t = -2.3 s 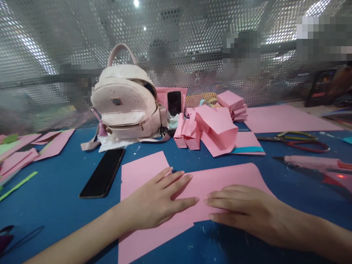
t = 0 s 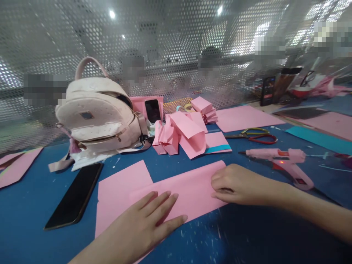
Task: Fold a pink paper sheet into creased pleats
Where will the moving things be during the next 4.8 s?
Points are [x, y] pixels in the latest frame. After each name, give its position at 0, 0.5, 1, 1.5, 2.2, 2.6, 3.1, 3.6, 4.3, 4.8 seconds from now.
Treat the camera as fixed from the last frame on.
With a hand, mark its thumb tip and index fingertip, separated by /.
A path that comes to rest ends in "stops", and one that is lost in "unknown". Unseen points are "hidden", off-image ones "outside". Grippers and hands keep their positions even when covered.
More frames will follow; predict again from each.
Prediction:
long folded pink paper sheet: [183, 194] [184, 194] [185, 194] [184, 196] [186, 196] [184, 197] [185, 193] [184, 198] [192, 208] [206, 241]
left hand: [159, 224]/[186, 216] [165, 229]/[186, 214] [165, 226]/[186, 213] [165, 226]/[185, 214] [163, 223]/[185, 214] [164, 225]/[185, 215] [163, 226]/[186, 214] [157, 216]/[175, 205] [135, 182]/[132, 182] [153, 186]/[158, 201]
right hand: [211, 194]/[228, 197] [204, 197]/[182, 193] [190, 188]/[163, 184] [170, 187]/[143, 187] [156, 193]/[136, 191] [197, 183]/[170, 177] [234, 175]/[210, 162] unknown

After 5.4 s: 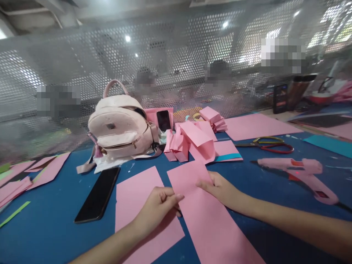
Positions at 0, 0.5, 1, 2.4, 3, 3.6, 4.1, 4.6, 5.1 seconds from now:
long folded pink paper sheet: [211, 224] [208, 218] [205, 210] [197, 200] [192, 191] [193, 191] [192, 191] [192, 190] [186, 189]
left hand: [187, 192]/[181, 208] [188, 204]/[179, 221] [176, 185]/[177, 209] [177, 185]/[176, 213] [172, 183]/[175, 211] [172, 186]/[176, 211] [167, 188]/[172, 201] [169, 184]/[163, 210] [164, 179]/[161, 204]
right hand: [194, 183]/[190, 182] [193, 190]/[191, 192] [194, 180]/[198, 192] [196, 177]/[202, 191] [194, 175]/[200, 188] [195, 176]/[197, 189] [195, 177]/[203, 190] [195, 176]/[200, 189] [196, 176]/[206, 191]

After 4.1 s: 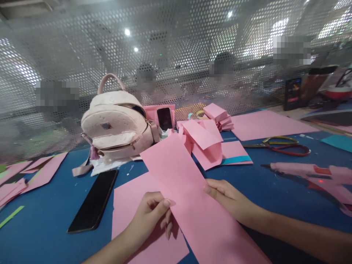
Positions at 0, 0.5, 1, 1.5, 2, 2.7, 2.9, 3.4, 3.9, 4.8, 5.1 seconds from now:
long folded pink paper sheet: [196, 202] [196, 201] [190, 200] [189, 197] [182, 192] [173, 182] [168, 180] [167, 178] [164, 182] [198, 221] [202, 236]
left hand: [168, 199]/[173, 213] [170, 194]/[164, 225] [164, 188]/[161, 217] [170, 189]/[171, 216] [162, 182]/[162, 209] [155, 180]/[159, 207] [150, 178]/[153, 204] [146, 172]/[149, 197] [145, 172]/[147, 195] [185, 216]/[164, 259] [192, 230]/[165, 263]
right hand: [200, 186]/[209, 200] [201, 185]/[205, 199] [202, 186]/[213, 201] [204, 185]/[226, 195] [201, 188]/[223, 199] [200, 185]/[211, 194] [201, 189]/[224, 199] [202, 190]/[222, 200] [203, 195]/[213, 204] [202, 190]/[213, 198] [201, 187]/[212, 191]

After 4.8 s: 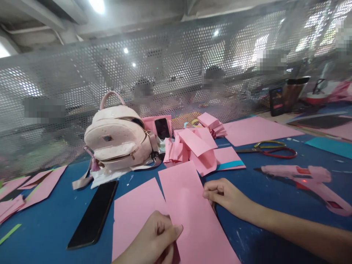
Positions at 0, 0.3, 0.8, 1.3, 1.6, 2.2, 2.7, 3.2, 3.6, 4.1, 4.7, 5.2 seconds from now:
long folded pink paper sheet: [196, 226] [200, 241] [200, 237] [203, 241] [201, 231] [204, 243] [201, 242] [202, 237] [201, 238] [202, 246] [208, 242] [204, 235]
left hand: [183, 221]/outside [189, 235]/outside [188, 244]/outside [189, 244]/outside [185, 225]/outside [170, 206]/[173, 217] [169, 201]/[167, 225] [172, 201]/[168, 223] [174, 201]/[171, 221] [171, 199]/[171, 214] [170, 200]/[167, 212] [170, 199]/[170, 210]
right hand: [198, 195]/[209, 203] [197, 192]/[208, 196] [203, 177]/[211, 188] [204, 175]/[210, 184] [204, 179]/[207, 191] [200, 212]/[217, 211] [199, 215]/[212, 217] [200, 191]/[212, 207] [201, 191]/[213, 207] [196, 201]/[211, 210] [186, 188]/[169, 182] [175, 197]/[160, 191]

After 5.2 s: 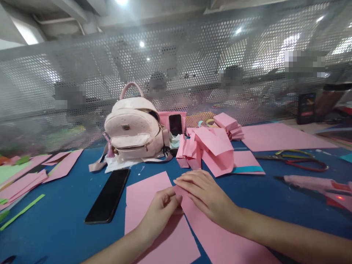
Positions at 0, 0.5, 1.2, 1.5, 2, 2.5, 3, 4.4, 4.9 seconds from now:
left hand: [188, 194]/[185, 205] [182, 190]/[189, 197] [188, 196]/[200, 202] [190, 197]/[201, 212] [190, 201]/[199, 201] [189, 201]/[196, 202] [191, 201]/[196, 203] [189, 197]/[184, 177] [185, 199]/[186, 177]
right hand: [191, 192]/[176, 185] [190, 192]/[176, 185] [188, 194]/[185, 198] [187, 196]/[187, 198] [187, 199]/[186, 201] [188, 199]/[186, 201] [187, 197]/[186, 201] [185, 197]/[180, 197] [187, 198]/[181, 198]

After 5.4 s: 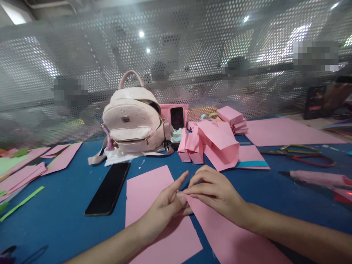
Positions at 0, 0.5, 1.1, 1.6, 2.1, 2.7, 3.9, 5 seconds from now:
long folded pink paper sheet: [229, 232] [230, 233] [231, 233] [231, 237] [231, 245] [221, 237] [212, 229] [204, 219]
left hand: [188, 194]/[189, 171] [190, 196]/[191, 171] [195, 196]/[189, 175] [185, 185]/[177, 165] [185, 189]/[185, 172] [189, 189]/[189, 174] [179, 177]/[177, 162] [165, 162]/[162, 150]
right hand: [191, 194]/[183, 194] [191, 194]/[182, 194] [188, 196]/[184, 197] [193, 181]/[196, 174] [205, 174]/[207, 174] [211, 178]/[213, 183] [209, 186]/[225, 193] [208, 189]/[219, 196]

